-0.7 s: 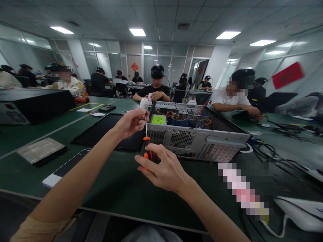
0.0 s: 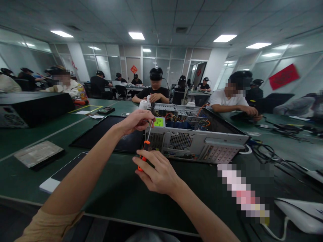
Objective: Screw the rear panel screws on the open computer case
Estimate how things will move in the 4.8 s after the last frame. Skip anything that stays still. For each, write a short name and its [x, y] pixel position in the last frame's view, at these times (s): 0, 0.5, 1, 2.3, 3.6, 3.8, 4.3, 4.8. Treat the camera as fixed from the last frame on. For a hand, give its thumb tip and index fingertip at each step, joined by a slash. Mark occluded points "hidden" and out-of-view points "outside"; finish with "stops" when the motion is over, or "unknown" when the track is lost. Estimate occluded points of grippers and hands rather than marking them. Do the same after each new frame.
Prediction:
orange and black screwdriver: [146, 147] [148, 147] [148, 154] [144, 155] [143, 149] stops
left hand: [155, 118]/[150, 122] [156, 119]/[154, 122] [152, 109]/[151, 114] [169, 125]/[160, 120] stops
right hand: [137, 171]/[133, 160] [141, 173]/[137, 160] [141, 185]/[137, 171] [137, 181]/[134, 168] [136, 173]/[129, 166] [142, 174]/[132, 164] [137, 172]/[133, 168] [136, 171]/[139, 166]

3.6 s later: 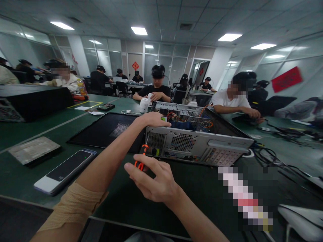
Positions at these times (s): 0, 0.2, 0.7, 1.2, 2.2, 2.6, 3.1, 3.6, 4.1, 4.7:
right hand: [136, 176]/[129, 169] [142, 177]/[133, 167] [137, 174]/[134, 171] [137, 174]/[139, 168] [126, 172]/[128, 163] [134, 170]/[126, 157] [132, 174]/[124, 162] [129, 176]/[124, 163] [127, 176]/[128, 168] [129, 173]/[127, 166]

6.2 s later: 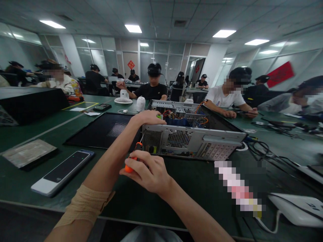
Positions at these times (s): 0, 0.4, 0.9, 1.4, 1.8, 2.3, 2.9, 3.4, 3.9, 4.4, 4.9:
orange and black screwdriver: [138, 148] [137, 148] [137, 149] [135, 149] [135, 150] [134, 149] [144, 144] [142, 147] [141, 147] stops
right hand: [123, 172]/[126, 161] [120, 172]/[125, 162] [120, 172]/[127, 164] [120, 172]/[120, 164] [122, 171]/[124, 164] [122, 173]/[119, 164] [142, 169]/[134, 155] [125, 179]/[135, 161] [125, 175]/[128, 163] [124, 176]/[133, 167] [124, 177]/[132, 165]

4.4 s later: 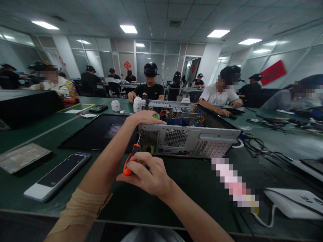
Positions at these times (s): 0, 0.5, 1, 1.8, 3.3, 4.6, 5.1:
right hand: [119, 177]/[128, 167] [119, 178]/[128, 165] [119, 177]/[124, 162] [127, 170]/[135, 158] [121, 176]/[123, 166] [123, 175]/[118, 164] [119, 177]/[127, 165]

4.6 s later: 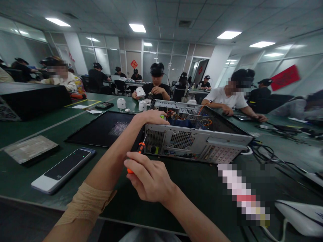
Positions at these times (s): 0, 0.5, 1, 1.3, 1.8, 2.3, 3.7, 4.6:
right hand: [130, 175]/[126, 163] [126, 177]/[134, 165] [129, 177]/[126, 162] [127, 179]/[132, 168] [128, 175]/[137, 164] [133, 176]/[132, 164] [131, 175]/[129, 164] [127, 179]/[136, 167]

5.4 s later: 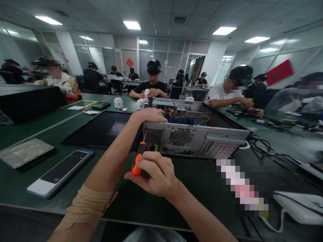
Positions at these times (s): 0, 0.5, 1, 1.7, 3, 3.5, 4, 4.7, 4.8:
right hand: [128, 176]/[136, 163] [135, 173]/[132, 158] [125, 179]/[128, 164] [139, 171]/[134, 157] [123, 180]/[129, 164] [131, 175]/[125, 166] [129, 175]/[137, 167] [124, 179]/[130, 168] [126, 177]/[128, 167]

